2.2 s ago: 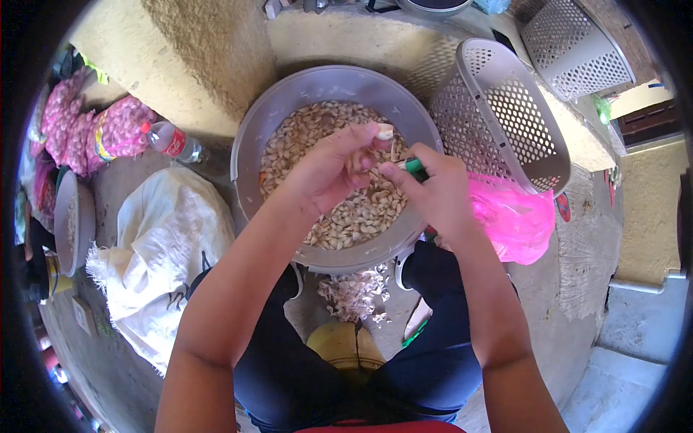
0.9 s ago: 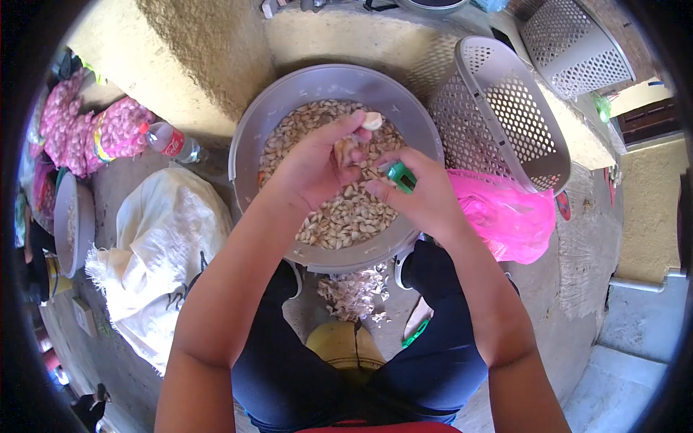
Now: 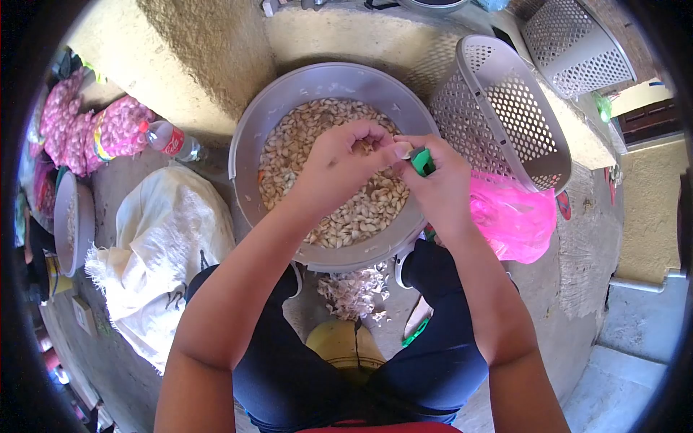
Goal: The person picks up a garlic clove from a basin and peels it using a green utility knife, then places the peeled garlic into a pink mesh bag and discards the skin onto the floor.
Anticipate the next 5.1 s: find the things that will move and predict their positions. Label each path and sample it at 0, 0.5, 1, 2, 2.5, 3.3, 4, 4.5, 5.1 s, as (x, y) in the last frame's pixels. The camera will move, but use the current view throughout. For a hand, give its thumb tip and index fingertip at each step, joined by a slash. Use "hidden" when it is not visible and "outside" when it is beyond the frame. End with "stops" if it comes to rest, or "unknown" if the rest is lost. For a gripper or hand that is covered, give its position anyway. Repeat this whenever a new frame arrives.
green utility knife: (421, 161) (415, 172) (413, 172) (414, 172) (418, 195) (424, 191) stops
small garlic clove: (402, 149) (399, 163) (394, 165) (391, 167) (402, 149) (398, 150) (398, 149) (395, 153) (390, 158)
left hand: (399, 153)/(388, 152) (394, 157)/(389, 159) (393, 160)/(387, 159) (381, 168)/(375, 168) (371, 151)/(368, 158) (385, 159)/(380, 152) (390, 158)/(383, 161) (373, 150)/(368, 150) (390, 161)/(381, 155)
right hand: (395, 164)/(405, 145) (395, 176)/(405, 162) (387, 179)/(403, 163) (382, 184)/(391, 173) (403, 156)/(389, 148) (400, 156)/(395, 149) (410, 149)/(388, 142) (399, 155)/(397, 150) (385, 166)/(397, 156)

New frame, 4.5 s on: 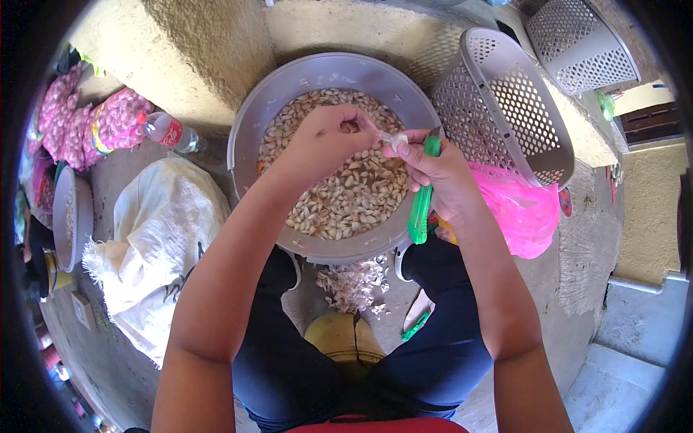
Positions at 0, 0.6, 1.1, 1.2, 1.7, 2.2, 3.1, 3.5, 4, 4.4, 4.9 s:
green utility knife: (424, 186) (428, 182) (428, 184) (427, 184) (417, 191) (498, 160) (364, 270) (352, 281) (352, 256) (404, 193) (423, 177)
small garlic clove: (398, 142) (393, 147) (398, 144) (399, 143) (406, 139) (519, 94) hidden hidden hidden hidden hidden
large garlic clove: hidden hidden hidden hidden hidden hidden (339, 134) (344, 124) (343, 121) (359, 140) (344, 128)
thin scrap of garlic skin: hidden hidden hidden hidden (396, 152) (389, 158) hidden hidden (368, 124) (380, 138) (387, 148)
left hand: (376, 139)/(371, 139) (394, 151)/(383, 144) (389, 147)/(382, 146) (388, 143)/(382, 144) (385, 154)/(379, 157) (382, 153)/(380, 149) (350, 118)/(362, 112) (345, 110)/(366, 110) (341, 103)/(369, 104) (362, 128)/(384, 132) (352, 111)/(371, 109)
right hand: (402, 144)/(400, 139) (387, 155)/(400, 145) (394, 151)/(402, 146) (398, 146)/(404, 144) (417, 133)/(405, 140) (527, 115)/(516, 111) (367, 287)/(372, 278) (369, 292)/(347, 276) (355, 276)/(339, 258) (390, 140)/(378, 146) (387, 149)/(390, 148)

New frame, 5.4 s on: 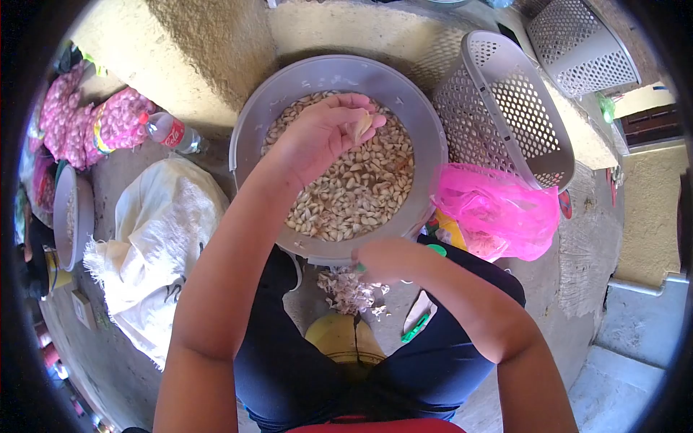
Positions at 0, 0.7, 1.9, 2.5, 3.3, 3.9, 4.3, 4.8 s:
green utility knife: (363, 267) (418, 185) (416, 175) (400, 150) (391, 134) (389, 141) (389, 142) (386, 148)
large garlic clove: (362, 126) (375, 133) (373, 114) (357, 117) (367, 126) (366, 127) (366, 125) (363, 141)
left hand: (359, 107)/(369, 105) (372, 111)/(384, 119) (364, 101)/(380, 104) (353, 94)/(363, 114) (363, 96)/(374, 117) (357, 98)/(371, 120) (351, 96)/(372, 114) (380, 112)/(381, 132)
right hand: (367, 280)/(364, 264) (391, 143)/(397, 138) (395, 117)/(390, 130) (367, 131)/(377, 135) (353, 142)/(384, 139) (351, 143)/(380, 144) (351, 140)/(381, 149) (347, 159)/(380, 151)

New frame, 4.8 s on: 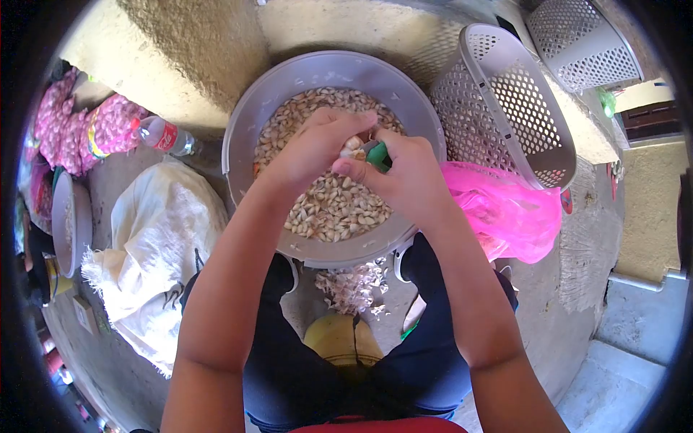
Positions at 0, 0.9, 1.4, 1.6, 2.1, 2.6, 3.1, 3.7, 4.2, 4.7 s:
green utility knife: (378, 155) (377, 149) (377, 152) (379, 149) (384, 145) (381, 150) (365, 163) (349, 283) (352, 305) (422, 175)
large garlic clove: (353, 147) (358, 133) (359, 133) (361, 131) (365, 131) (366, 130) (332, 110) (344, 97) (374, 109) (382, 125)
left hand: (370, 116)/(373, 136) (360, 95)/(366, 131) (363, 96)/(365, 130) (365, 100)/(366, 129) (370, 116)/(360, 147) (375, 103)/(380, 124) (330, 89)/(342, 114) (331, 85)/(355, 98) (362, 94)/(382, 108) (369, 106)/(383, 114)
right hand: (336, 169)/(372, 157) (338, 151)/(370, 161) (341, 148)/(367, 160) (343, 144)/(368, 157) (350, 143)/(361, 149) (348, 149)/(380, 153) (333, 163)/(361, 161) (335, 305)/(358, 278) (356, 323)/(351, 298) (395, 136)/(392, 121)

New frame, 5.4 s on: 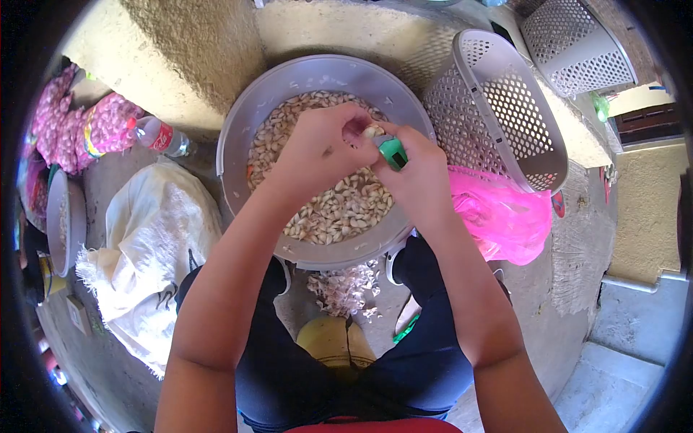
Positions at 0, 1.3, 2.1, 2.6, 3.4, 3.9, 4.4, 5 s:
green utility knife: (392, 152) (396, 160) (398, 161) (404, 173) (399, 170) (397, 168) (406, 175) (401, 180)
large garlic clove: (372, 132) (380, 141) (382, 143) (378, 124) (377, 122) (376, 123) (375, 131) (372, 130)
left hand: (371, 146)/(368, 123) (378, 146)/(373, 141) (377, 141)/(378, 141) (379, 128)/(378, 116) (372, 131)/(373, 113) (368, 125)/(365, 113) (368, 133)/(368, 121) (361, 134)/(364, 113)
right hand: (376, 158)/(383, 130) (365, 164)/(384, 140) (371, 156)/(385, 139) (380, 125)/(377, 124) (381, 127)/(379, 126) (375, 132)/(378, 129) (387, 126)/(382, 128) (382, 128)/(372, 131)

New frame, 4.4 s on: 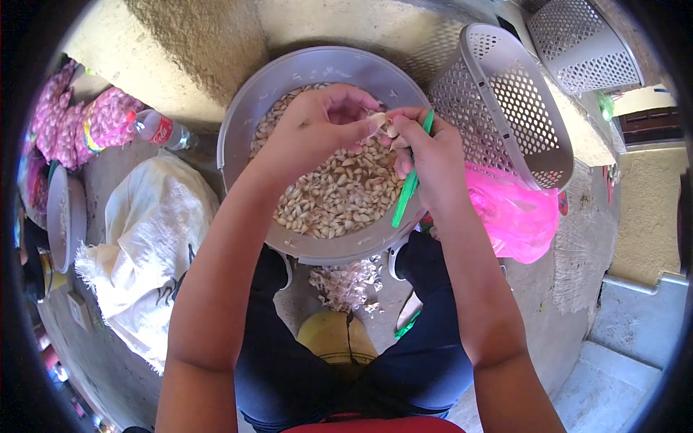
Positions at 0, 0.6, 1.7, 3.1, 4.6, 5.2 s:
left hand: (376, 125)/(376, 113) (368, 127)/(371, 105) (362, 120)/(368, 129) (373, 113)/(373, 117) (359, 133)/(352, 133) (356, 122)/(361, 128)
right hand: (396, 118)/(389, 121) (391, 120)/(379, 124) (388, 131)/(375, 128) (391, 118)/(380, 114) (373, 134)/(379, 131) (376, 130)/(374, 128)

